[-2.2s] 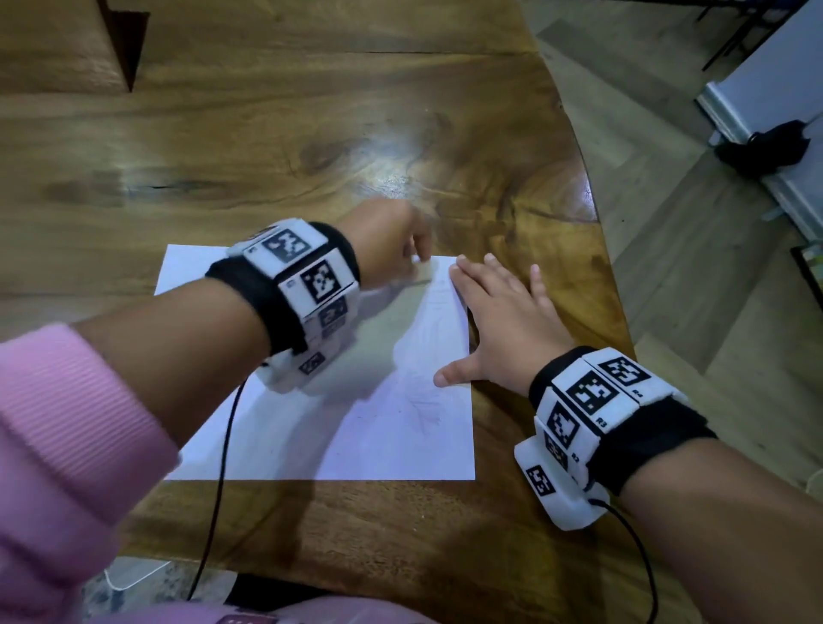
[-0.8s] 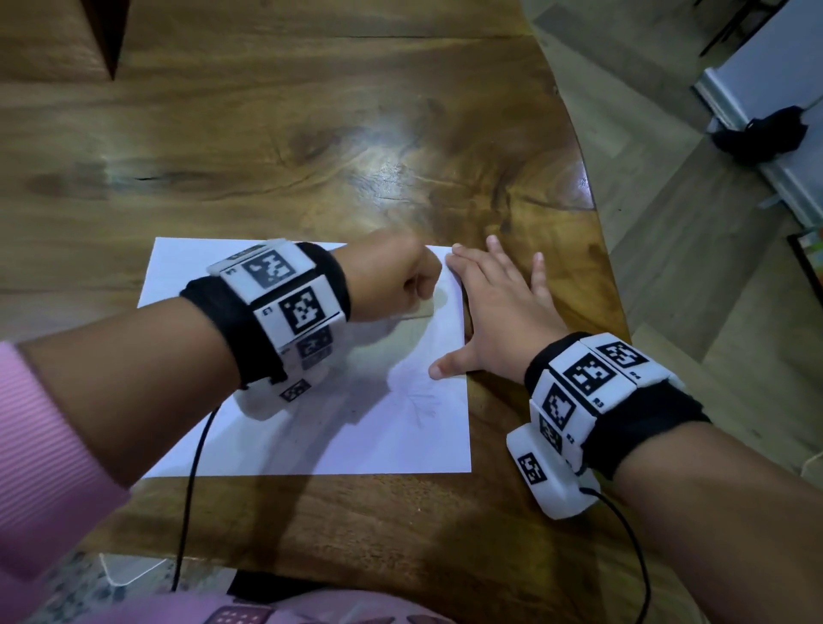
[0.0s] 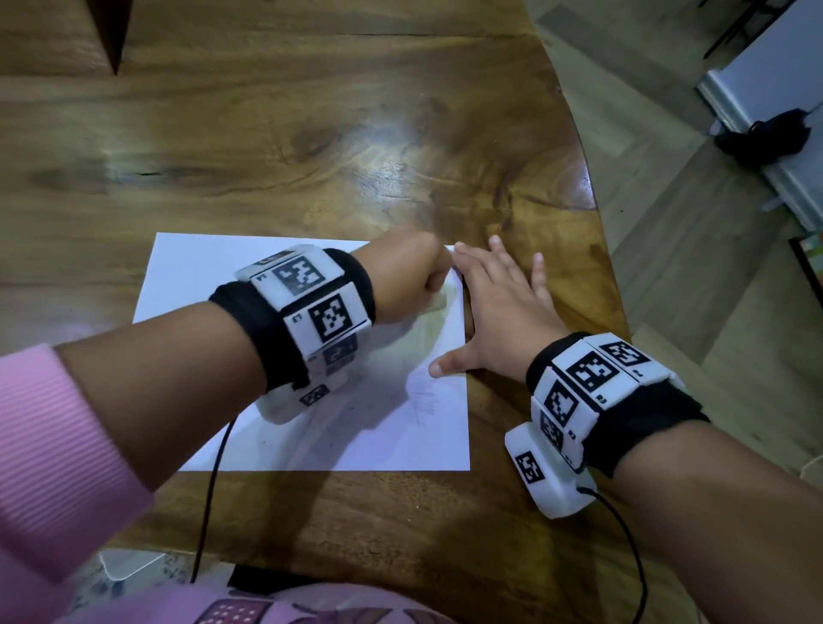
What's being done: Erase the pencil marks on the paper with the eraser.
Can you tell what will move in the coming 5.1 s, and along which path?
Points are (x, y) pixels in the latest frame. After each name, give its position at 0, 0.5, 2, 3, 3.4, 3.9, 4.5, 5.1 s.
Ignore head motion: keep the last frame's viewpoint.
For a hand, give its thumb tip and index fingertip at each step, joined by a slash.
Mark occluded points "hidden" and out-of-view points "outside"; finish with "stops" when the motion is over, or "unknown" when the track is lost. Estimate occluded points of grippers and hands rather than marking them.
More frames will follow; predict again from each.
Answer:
white eraser: (436, 302) (441, 300) (420, 297) (411, 376) (409, 304) (398, 333) (396, 428) (385, 358)
left hand: (424, 280)/(431, 288) (432, 276)/(437, 282) (417, 283)/(424, 285) (406, 364)/(402, 372) (407, 289)/(416, 286) (393, 320)/(393, 327) (391, 420)/(382, 431) (382, 349)/(384, 356)
right hand: (421, 372)/(446, 245) (421, 372)/(446, 244) (420, 367)/(448, 244) (421, 367)/(447, 245) (429, 407)/(437, 263) stops

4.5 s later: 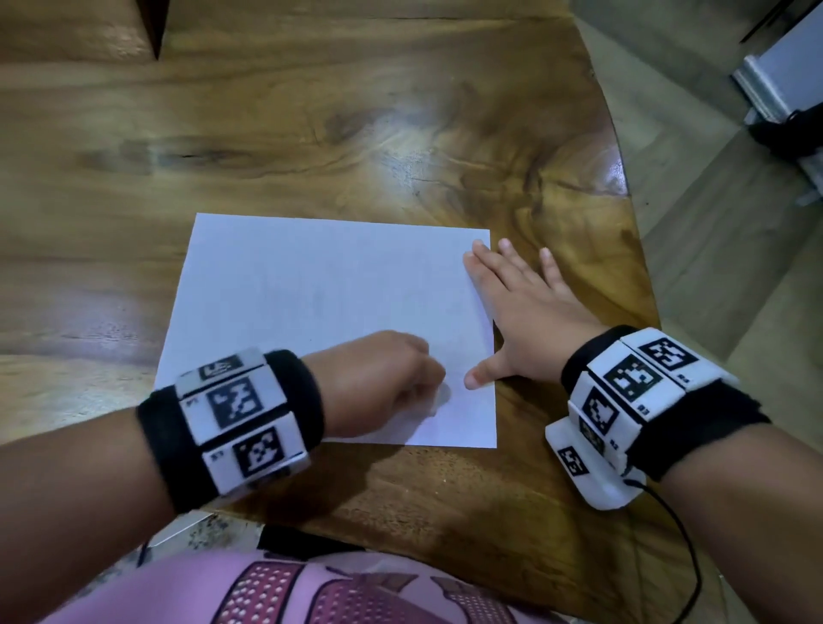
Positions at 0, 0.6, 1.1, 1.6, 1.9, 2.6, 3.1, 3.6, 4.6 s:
white eraser: (426, 404) (415, 337) (439, 348) (437, 396) (436, 405) (454, 396) (455, 370) (451, 347) (407, 385)
left hand: (421, 396)/(412, 406) (412, 327)/(415, 334) (433, 337)/(429, 345) (440, 387)/(423, 396) (433, 387)/(433, 395) (454, 378)/(450, 384) (455, 348)/(453, 357) (447, 335)/(442, 344) (402, 370)/(400, 380)
right hand: (455, 385)/(467, 247) (458, 386)/(467, 249) (457, 385)/(467, 249) (457, 386)/(467, 250) (472, 402)/(467, 250) stops

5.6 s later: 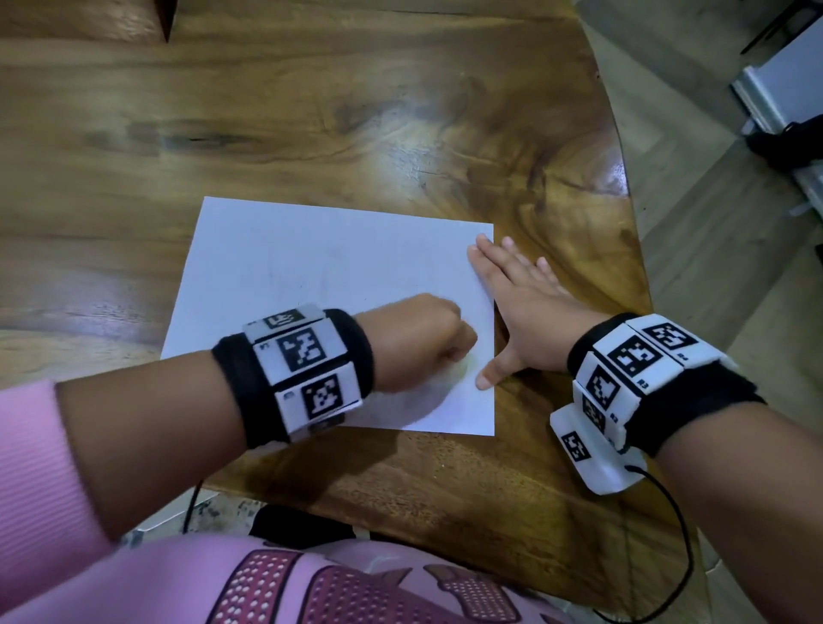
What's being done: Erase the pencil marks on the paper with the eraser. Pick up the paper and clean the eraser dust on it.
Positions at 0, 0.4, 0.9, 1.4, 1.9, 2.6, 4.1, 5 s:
white eraser: (453, 371) (459, 378) (414, 408) (398, 387) (380, 378) (431, 359) (404, 325) (300, 173)
left hand: (446, 356)/(441, 366) (449, 361)/(445, 370) (407, 396)/(400, 399) (390, 370)/(390, 377) (376, 370)/(365, 378) (427, 340)/(429, 346) (394, 311)/(397, 320) (256, 274)/(211, 224)
right hand: (471, 390)/(470, 244) (471, 391)/(470, 243) (473, 391)/(470, 244) (472, 391)/(470, 244) (472, 391)/(470, 245) (472, 391)/(469, 245) (472, 392)/(470, 243) (444, 299)/(474, 206)

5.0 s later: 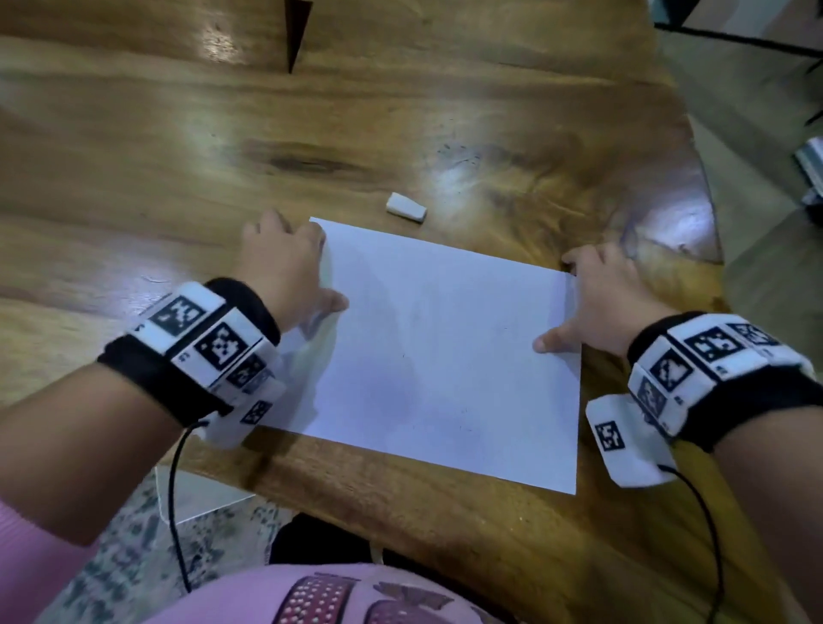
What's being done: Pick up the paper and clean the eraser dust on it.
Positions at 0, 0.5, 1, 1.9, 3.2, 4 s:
white sheet of paper: (431, 345) (431, 345) (427, 346) (423, 349) outside (143, 581)
left hand: (352, 297)/(315, 244) (347, 319)/(292, 268) (343, 321)/(286, 283) (267, 340)/(270, 332) outside outside
right hand: (529, 344)/(565, 256) (530, 341)/(563, 261) (531, 338)/(552, 298) (548, 303)/(541, 275) (70, 489)/(9, 505) (206, 468)/(187, 472)

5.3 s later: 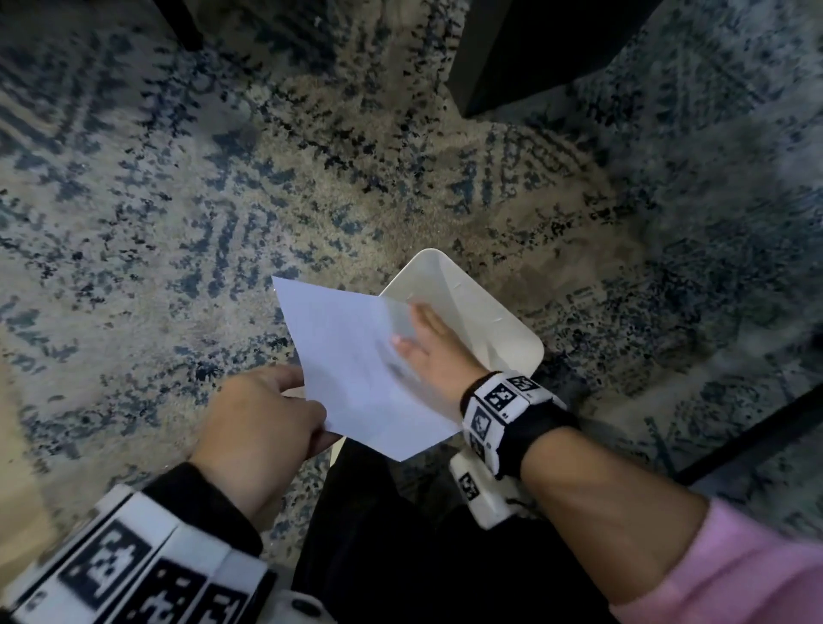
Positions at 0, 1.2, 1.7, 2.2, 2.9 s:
white sheet of paper: (373, 367) (354, 370) (352, 348) (353, 365) (353, 367)
left hand: (316, 415)/(334, 371) (304, 391)/(326, 378) (288, 372)/(299, 350) (294, 372)/(313, 360) (311, 372)/(332, 359)
right hand: (391, 339)/(411, 301) (387, 342)/(400, 306) (379, 390)/(380, 351) (414, 378)/(420, 355) (382, 360)/(386, 330)

